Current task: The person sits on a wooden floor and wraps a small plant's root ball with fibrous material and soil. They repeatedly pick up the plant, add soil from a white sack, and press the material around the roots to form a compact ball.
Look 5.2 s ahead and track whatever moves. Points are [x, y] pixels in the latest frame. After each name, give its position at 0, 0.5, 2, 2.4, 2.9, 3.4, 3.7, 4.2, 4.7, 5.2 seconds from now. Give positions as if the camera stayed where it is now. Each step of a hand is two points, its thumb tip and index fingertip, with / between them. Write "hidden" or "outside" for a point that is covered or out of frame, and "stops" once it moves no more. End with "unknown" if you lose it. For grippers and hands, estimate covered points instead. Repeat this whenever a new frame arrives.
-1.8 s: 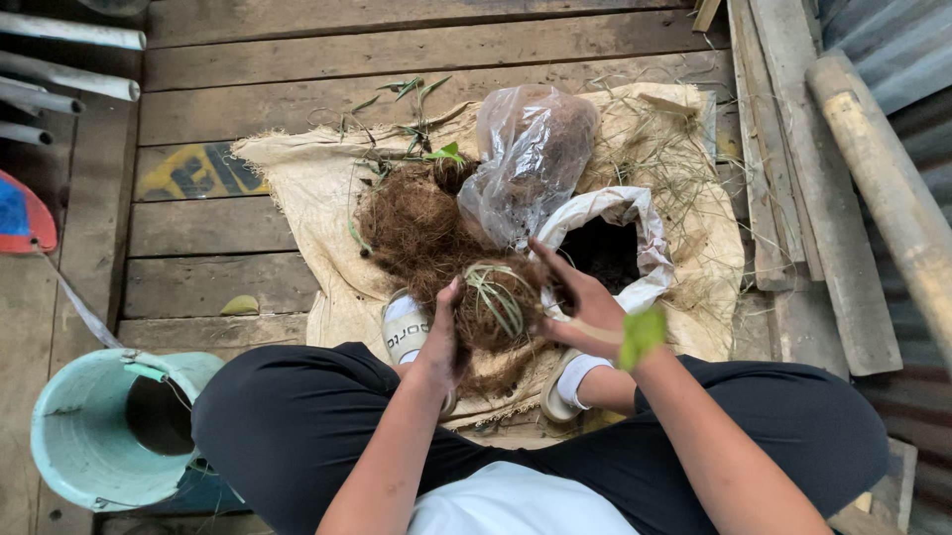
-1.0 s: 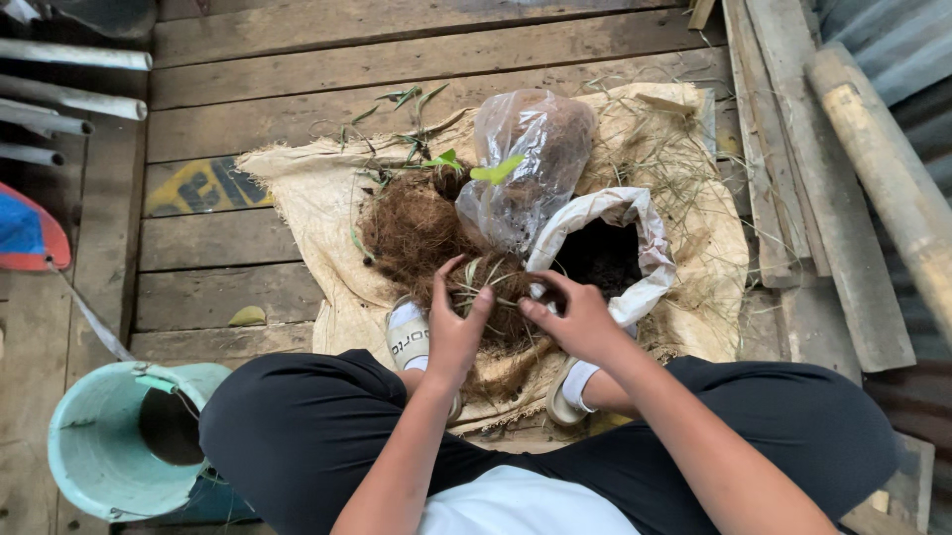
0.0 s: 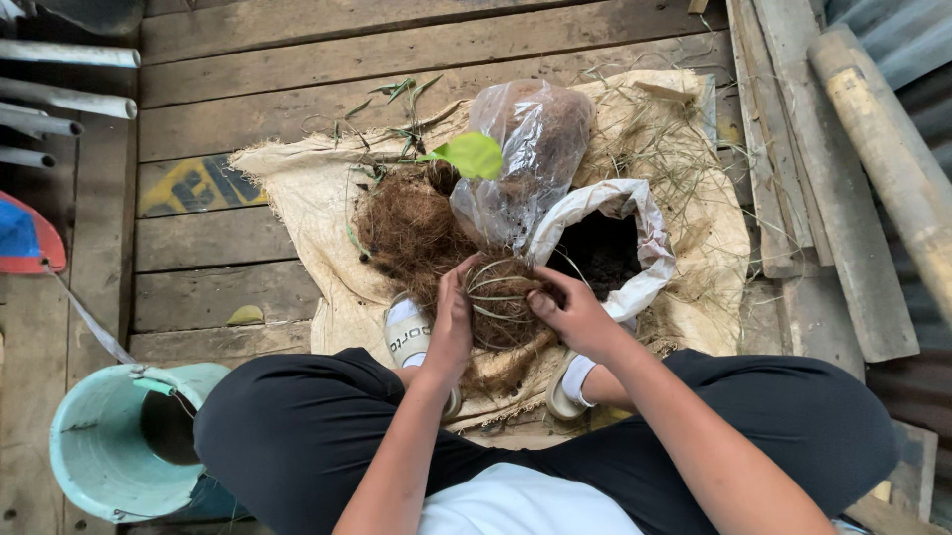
twine-wrapped coir ball with leafy plant: [501, 300] [460, 289] [475, 295] [484, 279] [480, 279] [473, 277] [478, 286] [518, 321] stops
left hand: [454, 298]/[474, 253] [470, 297]/[443, 265] [420, 293]/[461, 270] [454, 289]/[474, 269] [450, 285]/[460, 278] [447, 277]/[458, 283] [472, 290]/[450, 271] [503, 336]/[484, 286] [498, 343]/[478, 291] [495, 343]/[486, 288]
right hand: [531, 299]/[526, 273] [498, 334]/[497, 294] [524, 294]/[523, 288] [528, 305]/[526, 278] [516, 330]/[527, 326] [512, 337]/[513, 324] [526, 348]/[526, 341] [574, 269]/[586, 265] [538, 268]/[550, 269] [539, 266]/[546, 263]

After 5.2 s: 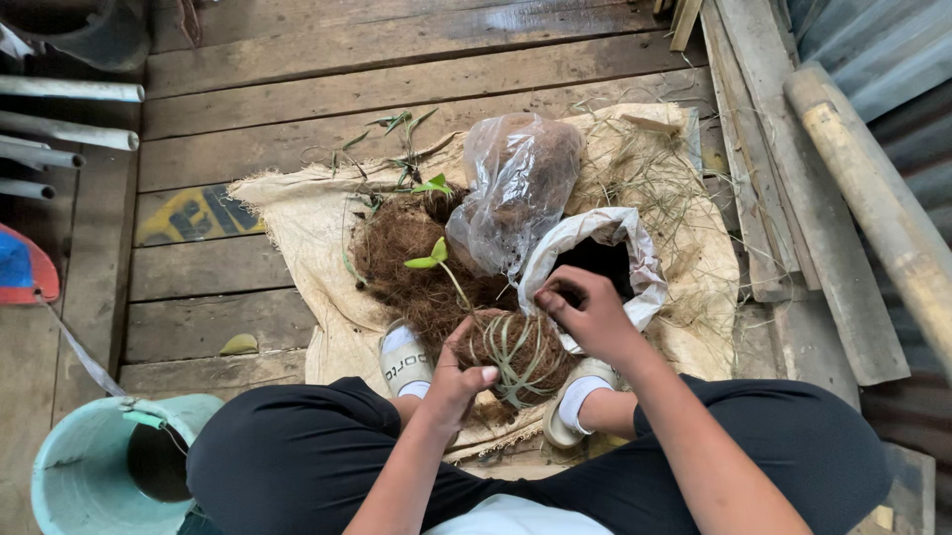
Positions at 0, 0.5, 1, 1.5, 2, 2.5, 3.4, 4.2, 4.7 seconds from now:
twine-wrapped coir ball with leafy plant: [515, 355] [500, 331] [460, 302] [482, 316] [537, 374] [487, 320] [505, 337] [498, 325] [479, 305]
left hand: [492, 371]/[483, 317] [474, 348]/[471, 308] [419, 309]/[441, 299] [474, 317]/[454, 296] [522, 387]/[521, 338] [464, 334]/[462, 298] [510, 346]/[493, 316] [488, 351]/[455, 280] [459, 322]/[457, 291]
right hand: [535, 296]/[542, 292] [521, 311]/[524, 298] [500, 355]/[501, 342] [534, 360]/[536, 341] [594, 292]/[613, 286] [514, 336]/[529, 337] [562, 328]/[567, 317] [543, 293]/[534, 297] [508, 336]/[511, 324]

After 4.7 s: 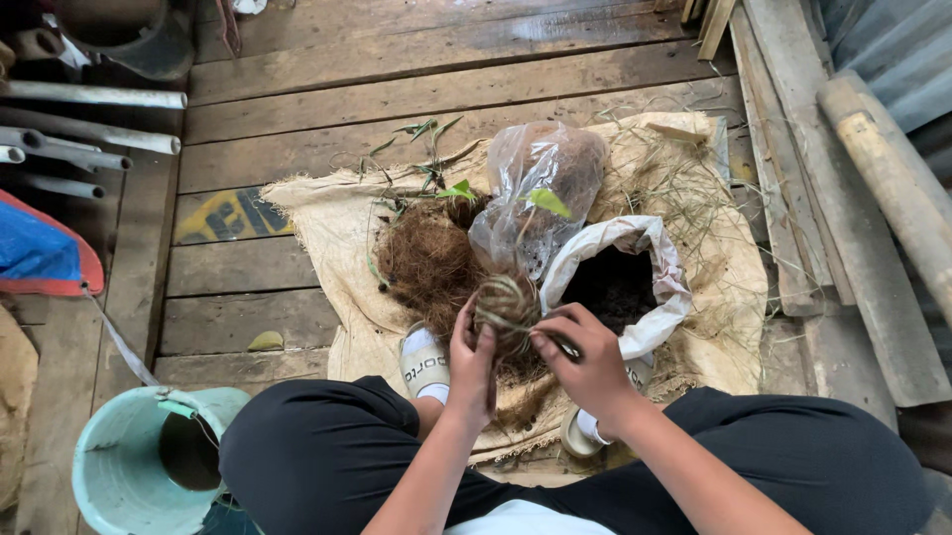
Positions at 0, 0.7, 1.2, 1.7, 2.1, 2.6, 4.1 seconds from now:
left hand: [486, 324]/[483, 295] [509, 327]/[477, 288] [494, 332]/[461, 294] [486, 334]/[477, 294] [499, 325]/[468, 292] [515, 332]/[475, 286] [519, 337]/[479, 291]

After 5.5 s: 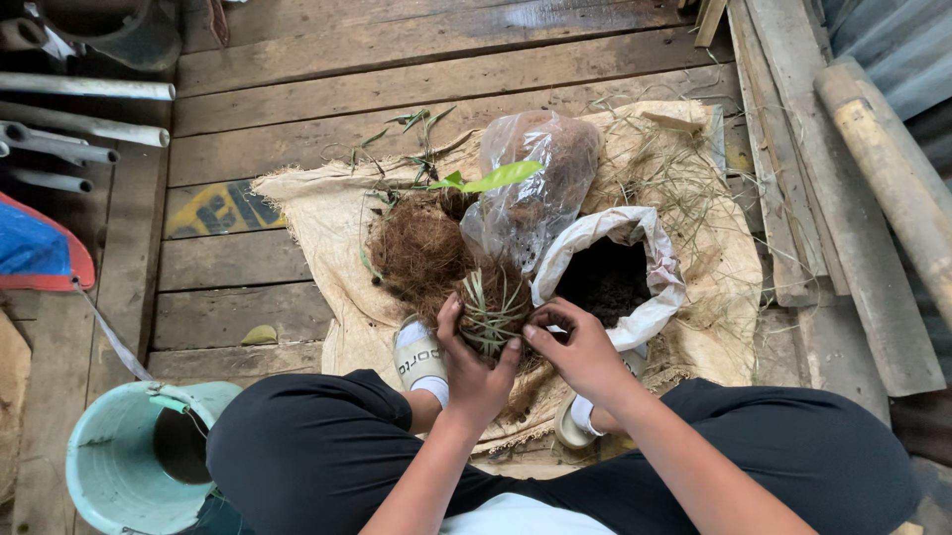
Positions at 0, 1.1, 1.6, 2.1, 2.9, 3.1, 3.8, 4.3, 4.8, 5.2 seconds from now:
twine-wrapped coir ball with leafy plant: [492, 311] [520, 308] [470, 288] [378, 201] [400, 202] [405, 205] [407, 217] [402, 208] stops
thin seedling with narrow leaves: [367, 265] [367, 265] [367, 265] [367, 265] [367, 265] [367, 265] [367, 265] [367, 265] [367, 265] [359, 244]
left hand: [512, 339]/[455, 306] [501, 328]/[454, 279] [478, 284]/[441, 264] [380, 194]/[361, 216] [424, 220]/[389, 218] [429, 226]/[379, 219] [436, 240]/[395, 219] [425, 246]/[392, 232] [391, 269]/[375, 268] [373, 248]/[364, 246]
right hand: [524, 329]/[530, 324] [562, 317]/[571, 287] [530, 319]/[527, 286] [549, 325]/[550, 285] [556, 351]/[559, 320] [555, 349]/[556, 314] [549, 349]/[545, 315] [537, 351]/[534, 319] [547, 368]/[544, 341] [545, 384]/[544, 358]

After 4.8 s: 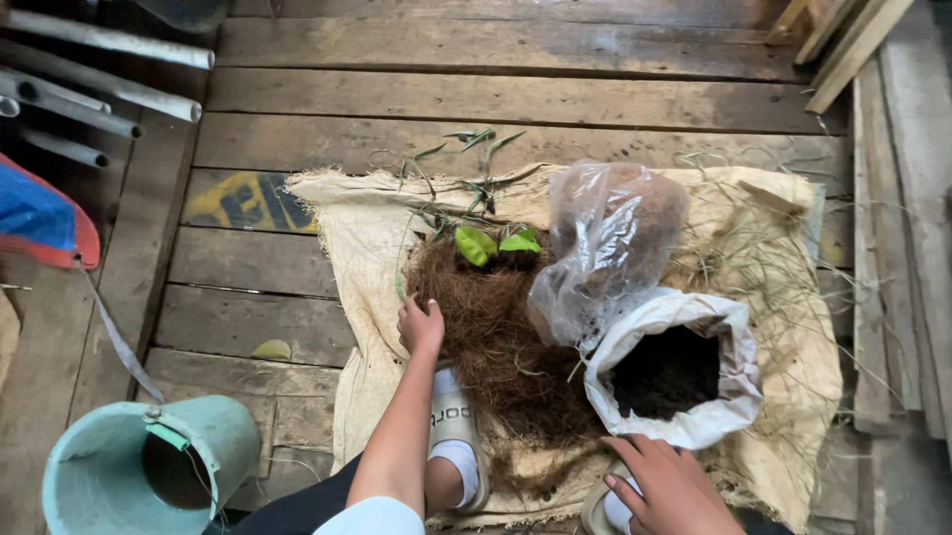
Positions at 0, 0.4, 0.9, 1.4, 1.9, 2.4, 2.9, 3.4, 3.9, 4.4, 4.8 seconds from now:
thin seedling with narrow leaves: [402, 287] [401, 267] [413, 273] [413, 241] [400, 214] [579, 403] [593, 416] [519, 377] [525, 392] [560, 407] [533, 356]
left hand: [433, 302]/[415, 295] [415, 272]/[405, 267] [429, 284]/[421, 280] [419, 257]/[418, 246] [423, 234]/[433, 233] [589, 413]/[596, 395] [500, 411]/[489, 379] [552, 402]/[568, 387] [554, 412]/[557, 374] [580, 445]/[592, 423] [565, 416]/[569, 389]
right hand: [613, 480]/[607, 440] [597, 480]/[595, 442] [586, 473]/[589, 437] [579, 478]/[577, 434] [585, 481]/[578, 433] [570, 462]/[572, 425] [594, 444]/[576, 432] [565, 468]/[564, 454] [584, 456]/[579, 432] [584, 446]/[580, 434] [601, 451]/[606, 426]

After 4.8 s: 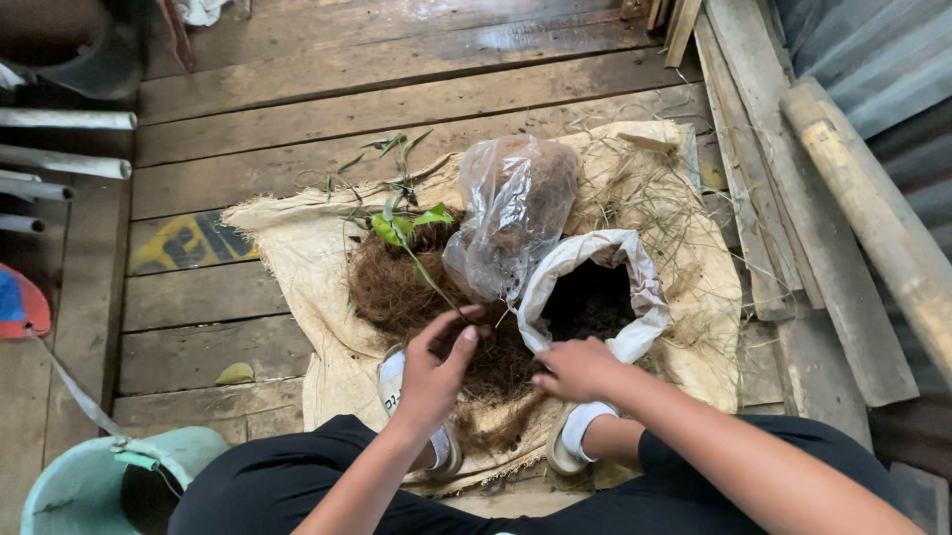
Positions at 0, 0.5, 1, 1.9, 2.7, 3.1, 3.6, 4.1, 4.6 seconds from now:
thin seedling with narrow leaves: [424, 273] [418, 256] [420, 253] [418, 254] [402, 243] [410, 247] stops
left hand: [475, 332]/[479, 313] [487, 308]/[490, 299] [487, 305]/[492, 296] [486, 304]/[490, 293] [470, 290]/[475, 278] stops
right hand: [538, 381]/[542, 361] [580, 338]/[575, 294] [590, 343]/[586, 300] [577, 295]/[594, 282] [609, 299]/[613, 272] [591, 274]/[611, 260] [592, 281]/[608, 274] [599, 267]/[615, 257] [603, 262]/[615, 263]

